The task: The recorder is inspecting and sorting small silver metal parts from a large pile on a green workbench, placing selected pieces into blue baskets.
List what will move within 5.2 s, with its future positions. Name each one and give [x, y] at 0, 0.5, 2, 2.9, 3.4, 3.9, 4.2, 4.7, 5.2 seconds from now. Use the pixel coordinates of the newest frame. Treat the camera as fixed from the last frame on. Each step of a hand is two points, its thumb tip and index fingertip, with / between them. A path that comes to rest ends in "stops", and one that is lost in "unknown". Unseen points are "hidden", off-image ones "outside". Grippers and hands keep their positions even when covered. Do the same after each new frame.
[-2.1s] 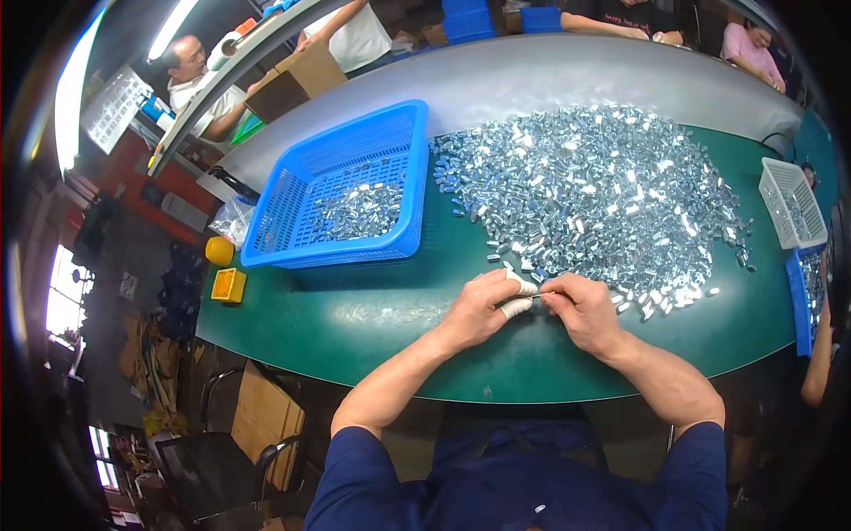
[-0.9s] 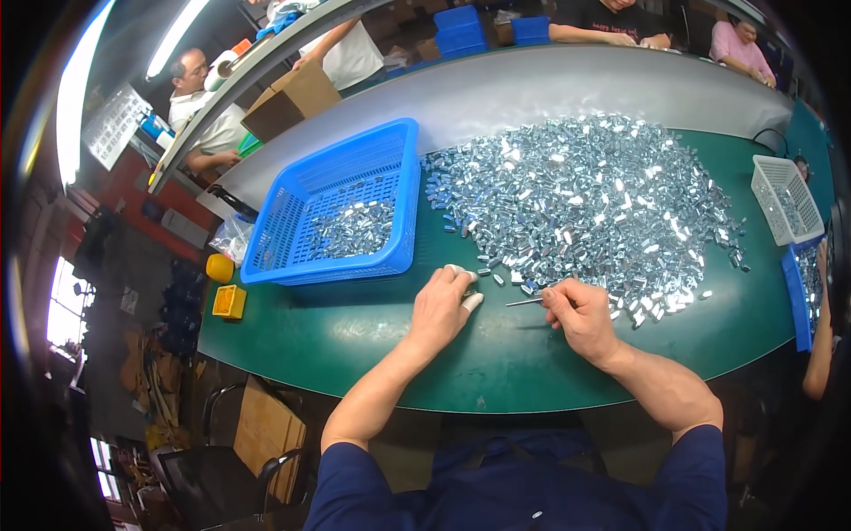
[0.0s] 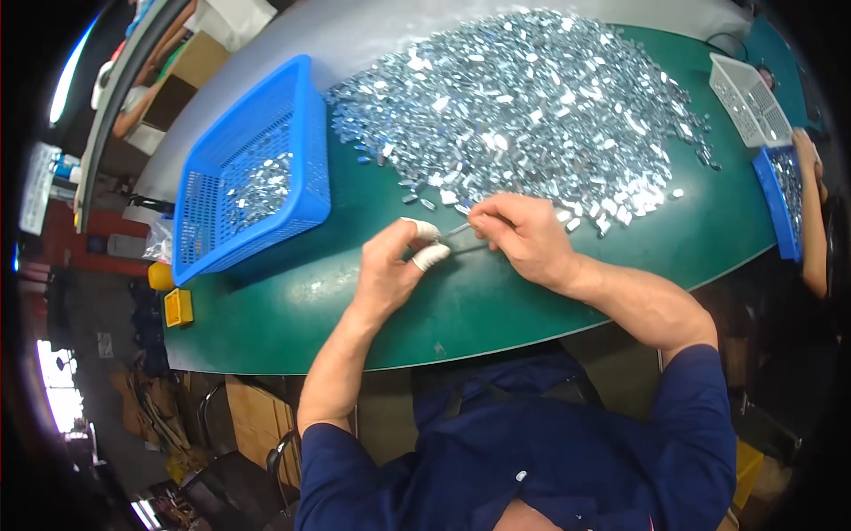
thin metal rod: [459, 230] [466, 247] [475, 210] [490, 161] [664, 93] [748, 210] [735, 232] [657, 216] [571, 247]
small silver metal part: [436, 240] [455, 250] [384, 217] hidden hidden hidden hidden hidden hidden
left hand: [445, 251]/[432, 237] [460, 259]/[448, 246] [390, 223]/[380, 212] [509, 230]/[521, 217] [547, 244]/[561, 217] [672, 241]/[682, 209] [651, 246]/[660, 227] [574, 238]/[592, 225] [512, 234]/[523, 221]
right hand: [476, 220]/[473, 220] [468, 241]/[486, 254] [491, 204]/[491, 214] [525, 162]/[516, 173] [692, 120]/[664, 123] [765, 234]/[745, 228] [754, 250]/[735, 248] [678, 223]/[663, 231] [590, 233]/[585, 241]

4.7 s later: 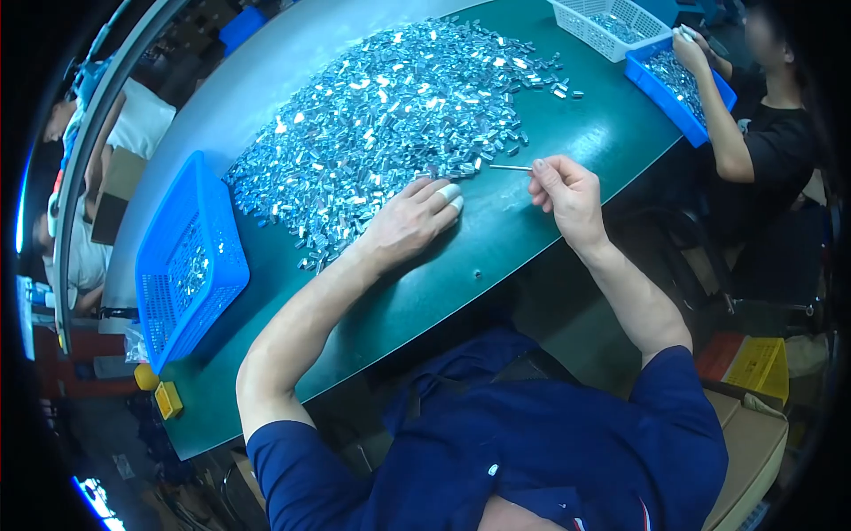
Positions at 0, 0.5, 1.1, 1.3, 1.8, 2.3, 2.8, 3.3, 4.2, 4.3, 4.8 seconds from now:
thin metal rod: [513, 167] [445, 229] [371, 268] [347, 315] [320, 276] [331, 286] [350, 289] [336, 288] [337, 268] stops
small silver metal part: hidden hidden [298, 297] [308, 297] [313, 290] [334, 296] [337, 294] [334, 294] hidden hidden hidden
left hand: [447, 221]/[459, 203] [389, 239]/[394, 224] [310, 297]/[299, 293] [314, 299]/[305, 293] [323, 295]/[314, 283] [343, 302]/[334, 290] [341, 299]/[338, 284] [343, 300]/[339, 286] [196, 267]/[184, 260] [220, 266]/[207, 256] [320, 282]/[310, 268]
right hand: [536, 163]/[528, 177] [456, 210]/[459, 219] [373, 242]/[379, 252] [341, 289]/[351, 294] [330, 256]/[333, 259] [343, 279]/[340, 276] [355, 294]/[365, 292] [350, 283]/[351, 277] [346, 252]/[360, 264] stops

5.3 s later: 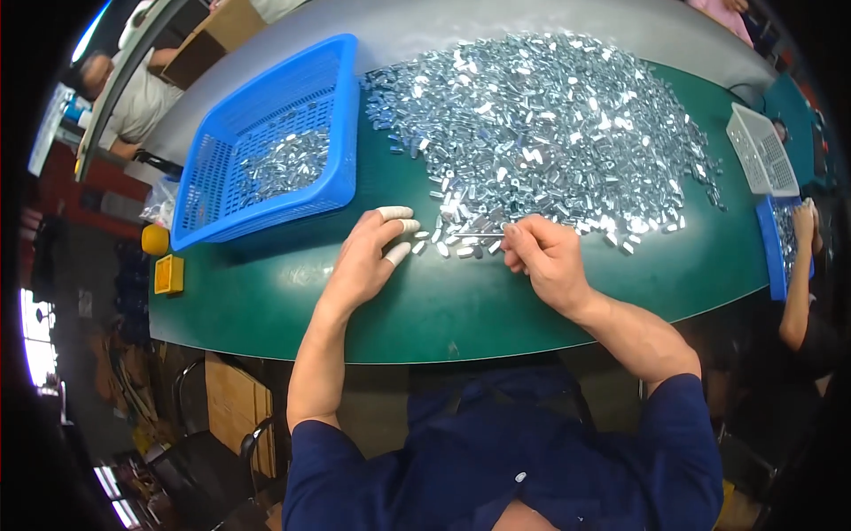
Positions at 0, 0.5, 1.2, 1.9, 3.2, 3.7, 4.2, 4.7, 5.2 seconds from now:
thin metal rod: [483, 235] [477, 250] [474, 247] [468, 259] [467, 257] [469, 272] [477, 242] [473, 252] [467, 256]
small silver metal part: [419, 235] [420, 234] [441, 249] [449, 260] hidden hidden hidden hidden hidden
small silver metal part: hidden hidden hidden hidden [441, 258] [455, 270] hidden hidden hidden
left hand: [408, 246]/[415, 228] [420, 245]/[417, 228] [440, 258]/[438, 242] [445, 269]/[441, 254] [439, 267]/[440, 251] [457, 281]/[458, 267] [350, 204]/[345, 181] [432, 277]/[423, 261] [412, 267]/[407, 253]
right hand: [511, 228]/[506, 247] [503, 243]/[500, 260] [496, 247]/[494, 246] [482, 257]/[484, 274] [491, 255]/[489, 260] [484, 273]/[490, 289] [508, 241]/[498, 254] [499, 255]/[493, 263] [490, 257]/[488, 267]

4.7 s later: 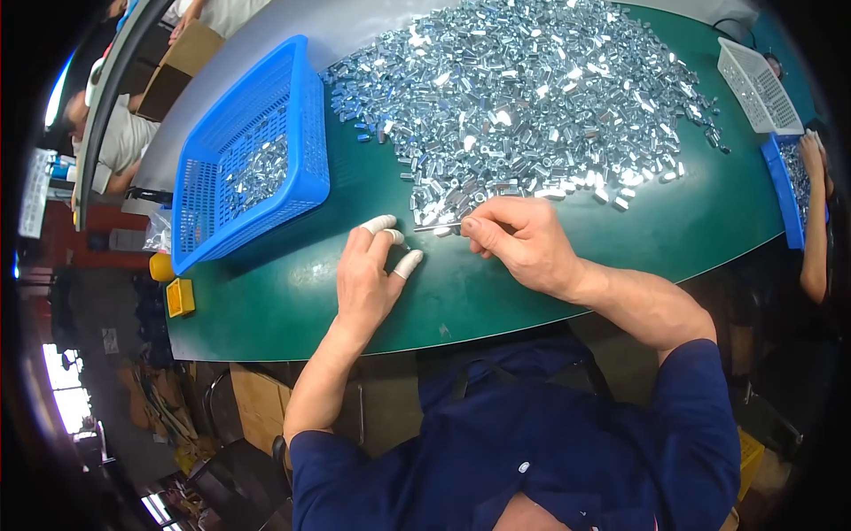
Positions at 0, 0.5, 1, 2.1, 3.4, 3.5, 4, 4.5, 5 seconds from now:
small silver metal part: [404, 247] [390, 242] [403, 234] [431, 246] hidden hidden hidden hidden hidden
small silver metal part: hidden hidden hidden hidden hidden [399, 222] [405, 230] [442, 242] [408, 233]
left hand: [413, 258]/[400, 243] [391, 251]/[383, 237] [394, 226]/[405, 220] [437, 254]/[429, 242] [411, 237]/[402, 207] [403, 237]/[395, 210] [404, 237]/[402, 218] [439, 254]/[436, 239] [406, 241]/[402, 228]
right hand: [468, 226]/[466, 235] [460, 229]/[463, 239] [458, 238]/[460, 240] [464, 240]/[464, 247] [469, 216]/[461, 212] [468, 219]/[461, 215] [464, 221]/[461, 219] [465, 238]/[469, 243] [468, 223]/[469, 236]

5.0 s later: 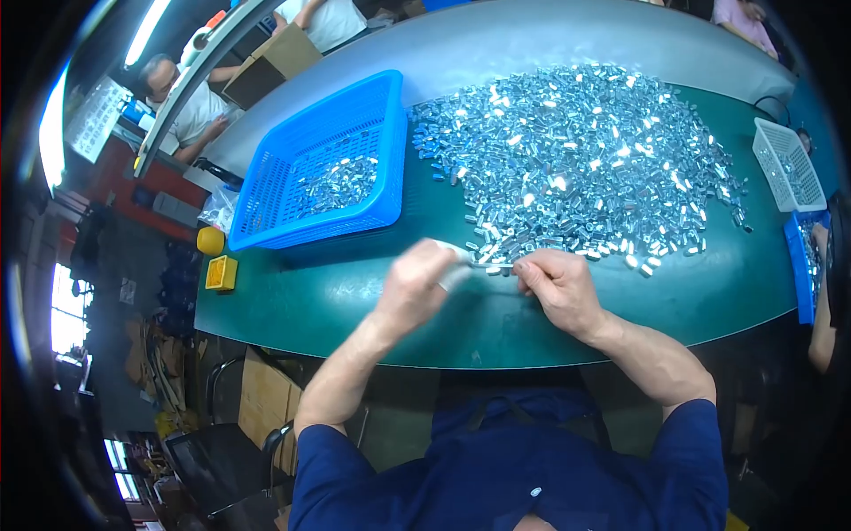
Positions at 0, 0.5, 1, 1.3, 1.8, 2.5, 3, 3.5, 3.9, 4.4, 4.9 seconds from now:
thin metal rod: [495, 267] [497, 254] [494, 263] [495, 265] [499, 250] [500, 260] [515, 232] [503, 245] [495, 258] [509, 263] [519, 242]
small silver metal part: hidden hidden [467, 245] [462, 251] [471, 252] [484, 259] [415, 206] hidden hidden hidden hidden
small silver metal part: hidden hidden hidden hidden hidden hidden hidden [468, 258] [470, 263] [491, 267] [450, 238]
left hand: [461, 271]/[461, 259] [439, 242]/[447, 225] [459, 253]/[473, 236] [460, 255]/[460, 242] [467, 257]/[464, 246] [482, 267]/[475, 255] [414, 217]/[404, 209] [464, 267]/[462, 251] [465, 273]/[466, 259] [485, 279]/[484, 265] [438, 244]/[437, 231]
right hand: [517, 265]/[515, 277] [521, 254]/[514, 263] [518, 263]/[513, 271] [519, 264]/[514, 272] [524, 249]/[516, 254] [517, 257]/[513, 274] [540, 232]/[524, 250] [528, 241]/[515, 259] [515, 255]/[511, 264] [522, 252]/[518, 274] [539, 241]/[529, 261]

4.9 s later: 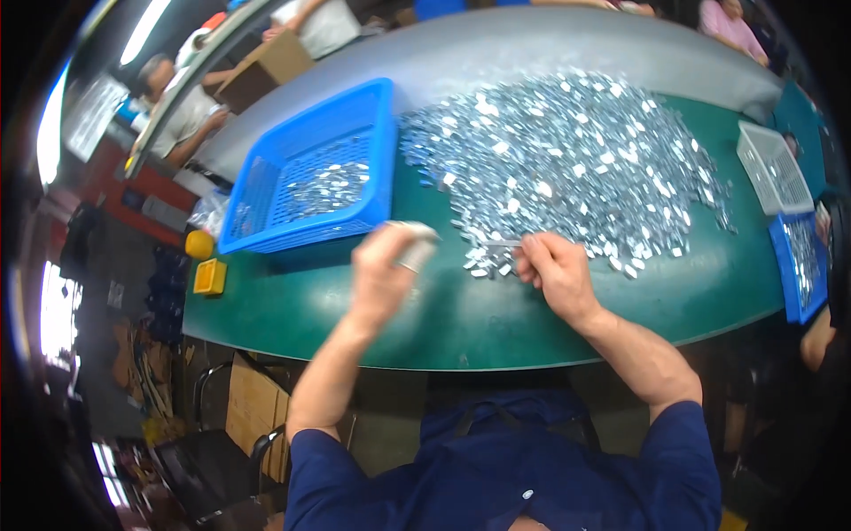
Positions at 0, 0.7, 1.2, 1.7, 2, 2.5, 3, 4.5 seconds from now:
thin metal rod: [503, 243] [492, 241] [490, 247] [490, 257] [491, 259] [499, 282] [501, 247] [490, 261]
small silver metal part: hidden [461, 257] [468, 258] [467, 262] [474, 265] [489, 282] [427, 232] hidden
left hand: [422, 246]/[421, 232] [455, 264]/[455, 250] [461, 267]/[461, 252] [464, 271]/[460, 257] [471, 274]/[467, 260] [485, 294]/[487, 275] [423, 241]/[420, 228] [457, 267]/[460, 254]
right hand: [522, 241]/[512, 261] [515, 236]/[505, 253] [511, 245]/[504, 250] [510, 253]/[506, 255] [507, 255]/[503, 262] [508, 272]/[507, 291] [525, 240]/[513, 245] [509, 253]/[498, 256]

